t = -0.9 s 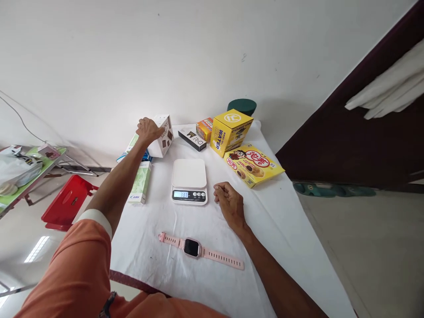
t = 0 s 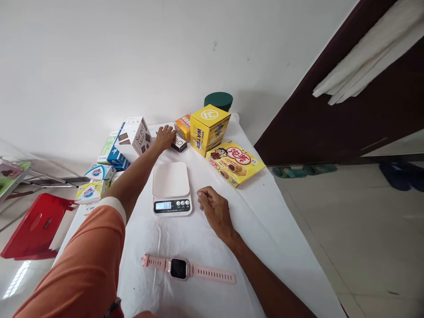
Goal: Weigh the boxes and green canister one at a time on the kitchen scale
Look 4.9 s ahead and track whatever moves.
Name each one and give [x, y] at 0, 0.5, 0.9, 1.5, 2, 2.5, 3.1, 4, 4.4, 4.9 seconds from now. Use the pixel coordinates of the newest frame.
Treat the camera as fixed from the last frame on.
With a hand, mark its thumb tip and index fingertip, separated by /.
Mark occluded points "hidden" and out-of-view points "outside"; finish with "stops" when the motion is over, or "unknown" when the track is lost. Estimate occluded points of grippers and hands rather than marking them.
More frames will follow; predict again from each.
slim silver and black R&O box: [176, 141] [181, 142] [174, 179] [170, 180] [170, 180] [170, 180] [175, 184] [114, 188] [109, 188] [110, 192]
left hand: [170, 142]/[176, 137] [168, 153]/[174, 143] [164, 188]/[166, 180] [141, 186]/[141, 173] [133, 193]/[137, 185] [137, 194]/[138, 185] [174, 195]/[172, 180] [122, 191]/[118, 184] [119, 188]/[114, 181] [216, 139]/[200, 114]

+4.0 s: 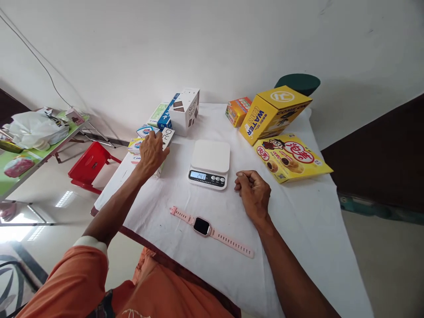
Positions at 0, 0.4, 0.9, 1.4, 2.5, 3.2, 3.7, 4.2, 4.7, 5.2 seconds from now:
tall yellow COME ON box: [274, 114] [274, 114] [279, 110] [269, 113] [216, 132] stops
left hand: [166, 149]/[164, 142] [165, 146]/[161, 139] [285, 120]/[276, 87] [288, 109]/[282, 81] [215, 141]/[224, 106] [198, 113]/[204, 94] [177, 150]/[182, 144] [178, 152]/[186, 150] [197, 151]/[188, 125] [213, 144]/[207, 107]

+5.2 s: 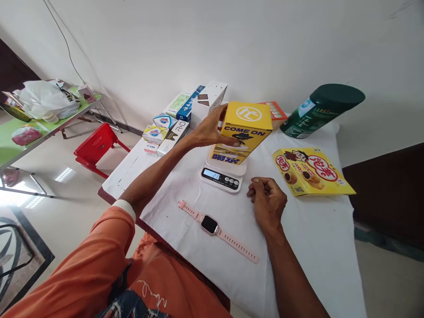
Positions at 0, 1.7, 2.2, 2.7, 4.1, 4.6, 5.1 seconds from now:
tall yellow COME ON box: [241, 133] [173, 94] stops
flat yellow cream puff box: [311, 172] [311, 172] [316, 170] [340, 156] [237, 142] stops
left hand: [241, 143]/[240, 102] [179, 86]/[159, 17] [331, 155]/[318, 149] unknown
right hand: [253, 179]/[251, 183] [262, 174]/[256, 180] [366, 187]/[372, 191] [365, 172]/[386, 163] unknown

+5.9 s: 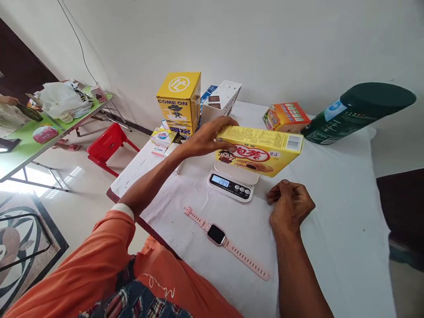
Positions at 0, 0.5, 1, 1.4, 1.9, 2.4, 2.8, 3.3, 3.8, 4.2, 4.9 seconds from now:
flat yellow cream puff box: [257, 150] [145, 184] [148, 177] [150, 173] [155, 174] [171, 143] [171, 140] [165, 139] stops
small orange box: [286, 118] [286, 118] [286, 118] [286, 118] [283, 119] [280, 119] [270, 129] [243, 155] stops
left hand: [241, 150]/[238, 129] [141, 168]/[146, 161] unknown
right hand: [281, 180]/[280, 186] [279, 179]/[279, 189] [284, 178]/[277, 187] [278, 138]/[296, 133] unknown

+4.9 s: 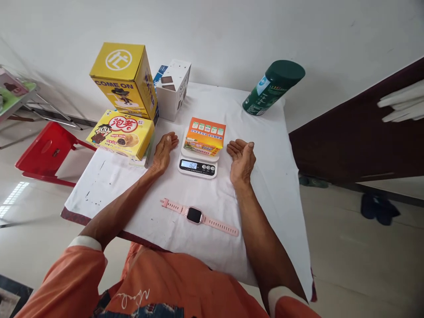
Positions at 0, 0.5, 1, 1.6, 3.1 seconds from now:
small orange box: [205, 137] [202, 139] [185, 132] [165, 134] [169, 125]
green canister: [272, 88] [272, 88] [272, 88] [272, 88] [278, 80]
left hand: [168, 134]/[175, 134] [172, 142]/[176, 141] [161, 162]/[167, 168] [169, 169]/[170, 174] unknown
right hand: [255, 141]/[236, 140] [194, 151]/[195, 123] [184, 147]/[173, 125] [171, 132]/[154, 129] [275, 72]/[311, 45]

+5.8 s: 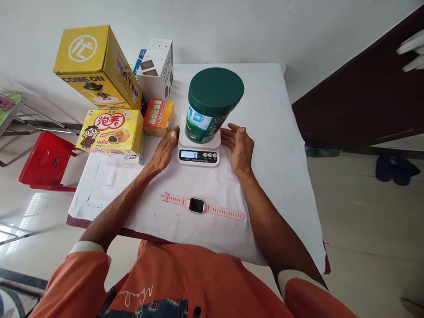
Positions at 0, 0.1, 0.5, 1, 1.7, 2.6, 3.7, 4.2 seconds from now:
tall yellow COME ON box: [99, 70] [99, 70] [99, 70] [99, 70] [99, 70] [99, 70] [206, 106] [208, 104]
green canister: [211, 105] [211, 105] [211, 105] [200, 109] [179, 72] [148, 89] stops
right hand: [244, 126]/[226, 126] [247, 126]/[227, 127] [247, 125]/[232, 129] [192, 122]/[230, 54] [169, 71]/[189, 27] [90, 103]/[72, 17] [196, 120]/[212, 76] [218, 116]/[233, 67]

